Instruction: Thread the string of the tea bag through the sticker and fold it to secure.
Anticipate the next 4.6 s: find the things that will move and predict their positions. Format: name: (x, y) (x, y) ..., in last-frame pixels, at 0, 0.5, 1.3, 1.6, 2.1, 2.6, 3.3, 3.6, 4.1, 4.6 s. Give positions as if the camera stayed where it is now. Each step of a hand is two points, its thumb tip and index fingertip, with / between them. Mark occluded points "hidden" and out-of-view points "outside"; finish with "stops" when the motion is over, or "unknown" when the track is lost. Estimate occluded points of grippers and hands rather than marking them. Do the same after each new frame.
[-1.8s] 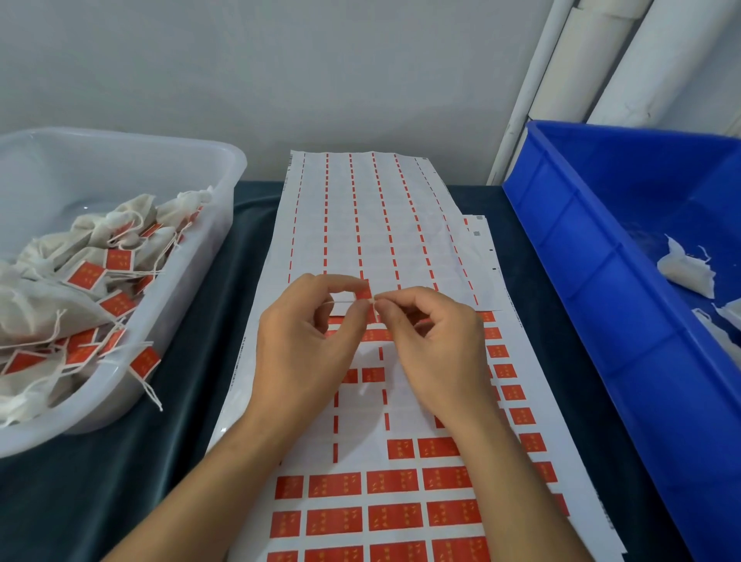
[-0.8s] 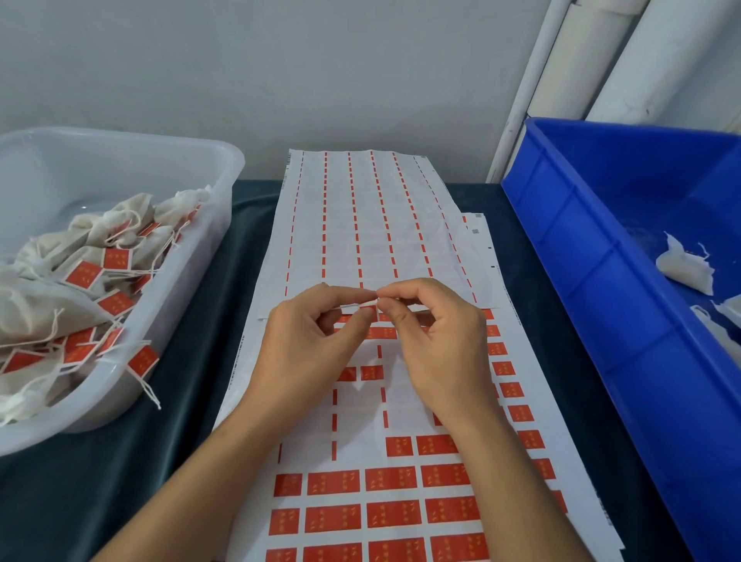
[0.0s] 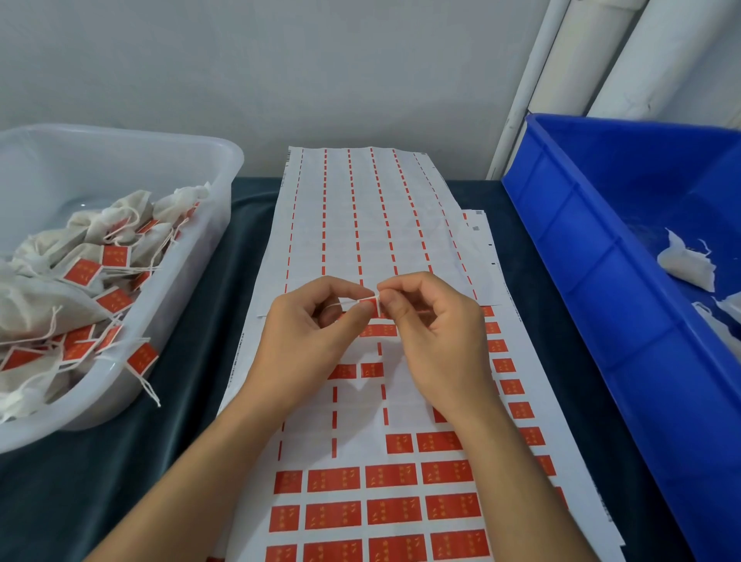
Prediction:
red label sticker: (372, 305) (371, 305) (371, 308) (374, 311) (375, 316) (375, 320) (374, 317) (370, 312) (374, 316) (373, 320)
left hand: (368, 297)/(369, 294) (355, 289)/(372, 303) (358, 291)/(370, 315) (363, 298)/(373, 314) (368, 299)/(374, 317) (369, 299)/(375, 314) (366, 295)/(375, 309) (360, 292)/(370, 305) (366, 296)/(375, 317) (366, 302)/(368, 314)
right hand: (386, 290)/(380, 284) (384, 286)/(380, 283) (384, 289)/(381, 288) (385, 289)/(381, 288) (385, 291)/(380, 290) (384, 293)/(379, 290) (388, 291)/(379, 290) (371, 311)/(369, 293) (384, 300)/(372, 298) (381, 302)/(372, 303)

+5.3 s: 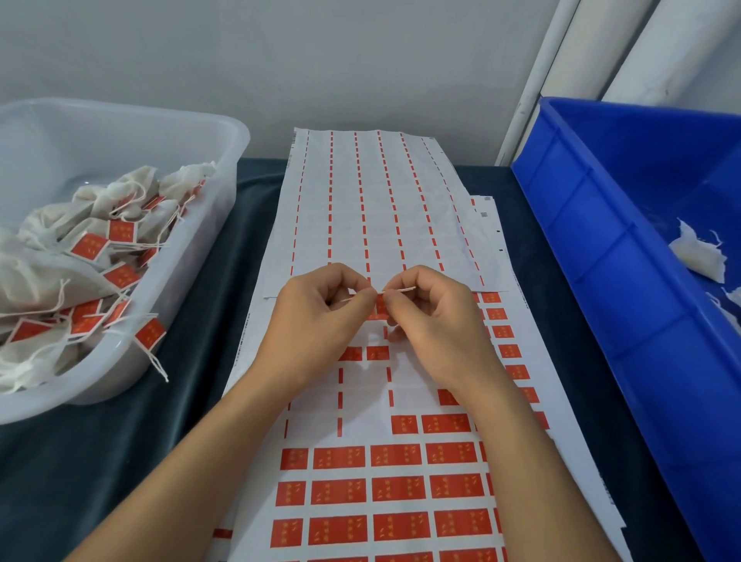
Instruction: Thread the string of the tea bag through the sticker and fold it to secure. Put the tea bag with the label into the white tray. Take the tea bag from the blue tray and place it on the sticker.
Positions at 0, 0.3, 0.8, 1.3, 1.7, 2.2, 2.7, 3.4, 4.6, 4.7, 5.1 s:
white tea bag with string: hidden hidden hidden hidden (336, 339) (324, 310) (127, 181) (41, 206) stops
red label sticker: (380, 305) (378, 304) (380, 304) (377, 305) (367, 308) (343, 315) (249, 275) (85, 205) stops
left hand: (368, 287)/(375, 292) (364, 288)/(373, 295) (368, 288)/(372, 300) (365, 296)/(371, 305) (331, 296)/(341, 277) (333, 298)/(336, 280) (82, 181)/(105, 151) (247, 242)/(286, 231) (521, 391)/(511, 361) (519, 392)/(508, 367) (519, 391)/(510, 369)
right hand: (387, 291)/(380, 294) (385, 292)/(380, 293) (388, 290)/(381, 291) (380, 294)/(378, 296) (373, 300)/(375, 299) (340, 315)/(346, 309) (105, 199)/(76, 169) (288, 261)/(274, 224) outside (723, 305)/outside (740, 345)/(727, 341)

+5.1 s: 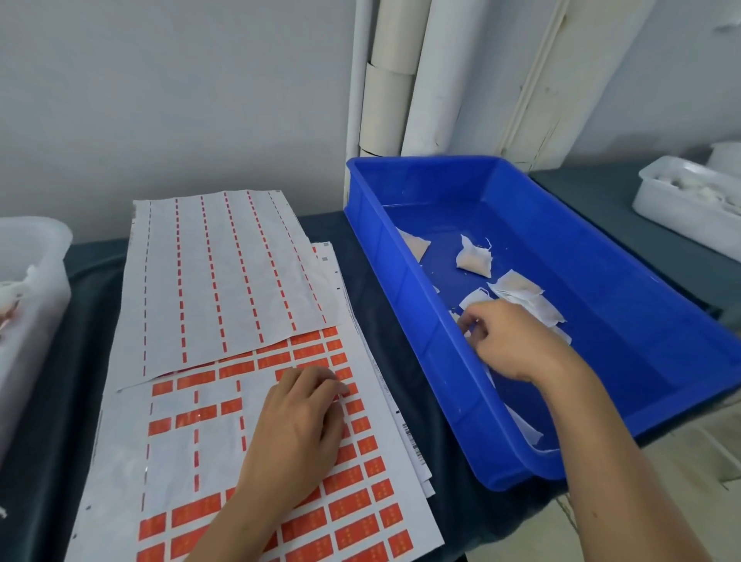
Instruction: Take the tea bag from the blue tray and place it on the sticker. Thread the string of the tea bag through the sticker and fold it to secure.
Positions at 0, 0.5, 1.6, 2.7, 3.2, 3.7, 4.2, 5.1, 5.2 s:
white tea bag with string: hidden (341, 344) (214, 412) (229, 423) (223, 379) (222, 344) (229, 342) (231, 366) (231, 362)
left hand: (347, 408)/(347, 389) (352, 416)/(314, 330) (245, 413)/(215, 376) (253, 405)/(240, 407) (230, 352)/(227, 350) (223, 318)/(224, 313) (242, 324)/(243, 330) (223, 355)/(241, 377) (222, 354)/(242, 372)
right hand: (469, 334)/(461, 334) (326, 296)/(318, 294) (250, 392)/(248, 394) (256, 389)/(255, 395) (240, 337)/(245, 349) (238, 308)/(240, 314) (248, 303)/(249, 311) (283, 288)/(279, 305) (285, 287)/(273, 300)

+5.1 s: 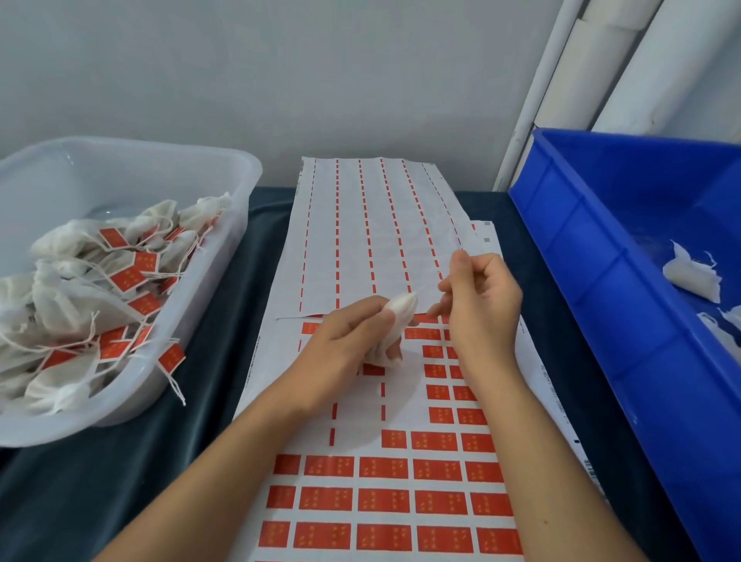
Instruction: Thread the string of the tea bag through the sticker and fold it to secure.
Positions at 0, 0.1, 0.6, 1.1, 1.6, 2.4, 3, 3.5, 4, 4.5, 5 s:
white tea bag with string: (393, 323) (392, 319) (403, 338) (352, 291) (378, 321) (375, 319) (356, 309) (358, 309) (359, 310) stops
left hand: (396, 306)/(407, 337) (395, 304)/(404, 333) (408, 327)/(409, 367) (349, 266)/(378, 257) (400, 316)/(409, 326) (392, 304)/(393, 312) (369, 287)/(374, 301) (371, 286)/(381, 306) (373, 293)/(383, 311) (378, 292)/(378, 328) (372, 287)/(380, 327)
right hand: (462, 251)/(451, 270) (464, 250)/(445, 263) (445, 259)/(429, 278) (390, 288)/(389, 301) (388, 283)/(388, 290) (389, 282)/(379, 297) (378, 301)/(368, 307) (377, 304)/(372, 310) (377, 296)/(374, 285) (387, 288)/(386, 283) (377, 307)/(380, 293)

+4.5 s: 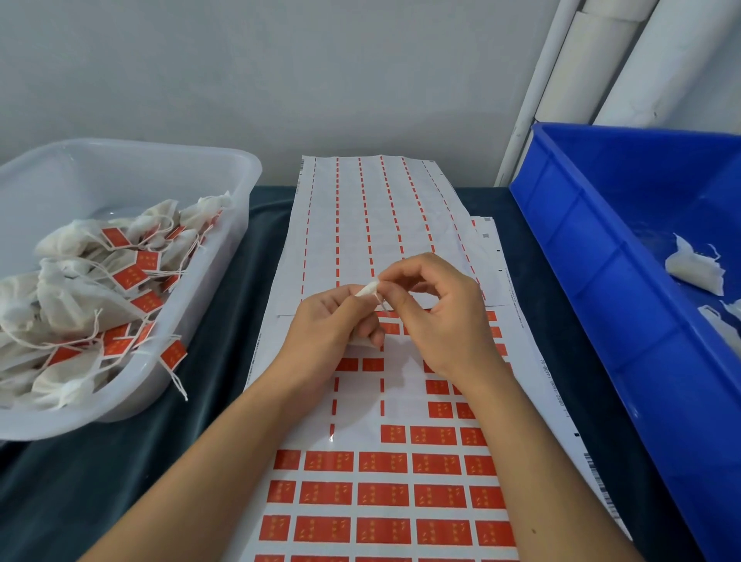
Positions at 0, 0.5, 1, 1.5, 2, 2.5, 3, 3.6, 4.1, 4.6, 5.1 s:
white tea bag with string: (365, 311) (360, 312) (364, 316) (364, 315) (361, 312) (371, 318) (372, 323) (372, 321) (323, 296) (314, 297) (324, 302)
left hand: (377, 288)/(377, 324) (371, 284)/(379, 323) (369, 293)/(377, 322) (375, 299)/(379, 319) (370, 286)/(386, 292) (383, 294)/(392, 303) (384, 294)/(396, 303) (382, 293)/(395, 304) (326, 264)/(336, 265) (307, 267)/(319, 266) (317, 270)/(330, 272)
right hand: (385, 284)/(385, 279) (376, 303)/(379, 290) (379, 307)/(382, 300) (381, 301)/(385, 298) (399, 276)/(398, 280) (419, 266)/(422, 271) (414, 271)/(423, 269) (420, 270)/(427, 265) (382, 291)/(379, 281) (357, 383)/(339, 345) (357, 379)/(328, 349)

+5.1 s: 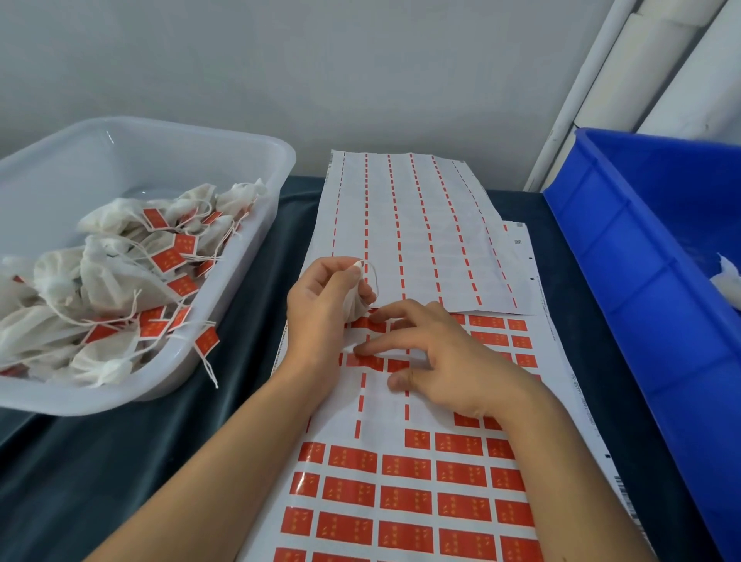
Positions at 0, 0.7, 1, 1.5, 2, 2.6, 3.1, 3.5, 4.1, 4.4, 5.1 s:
white tea bag with string: (353, 298) (353, 298) (353, 298) (361, 301) (361, 302) (357, 300) (352, 298) (341, 294) (367, 302) (383, 330) (379, 341)
red label sticker: (386, 364) (386, 364) (386, 364) (386, 364) (386, 364) (376, 361) (385, 359) (402, 334) (425, 281) (433, 279) (437, 261)
left hand: (349, 265)/(362, 268) (347, 264)/(362, 266) (349, 266)/(364, 268) (361, 274)/(372, 273) (362, 276)/(372, 276) (355, 270)/(367, 270) (347, 265)/(361, 265) (336, 263)/(351, 261) (369, 264)/(380, 266) (391, 287)/(395, 288) (392, 275)/(403, 288)
right hand: (382, 379)/(355, 346) (378, 378)/(362, 354) (373, 368)/(353, 346) (369, 364)/(358, 351) (369, 363)/(361, 354) (372, 361)/(366, 355) (380, 353)/(371, 357) (400, 328)/(394, 332) (428, 278)/(440, 265) (434, 278)/(435, 262) (441, 266)/(439, 254)

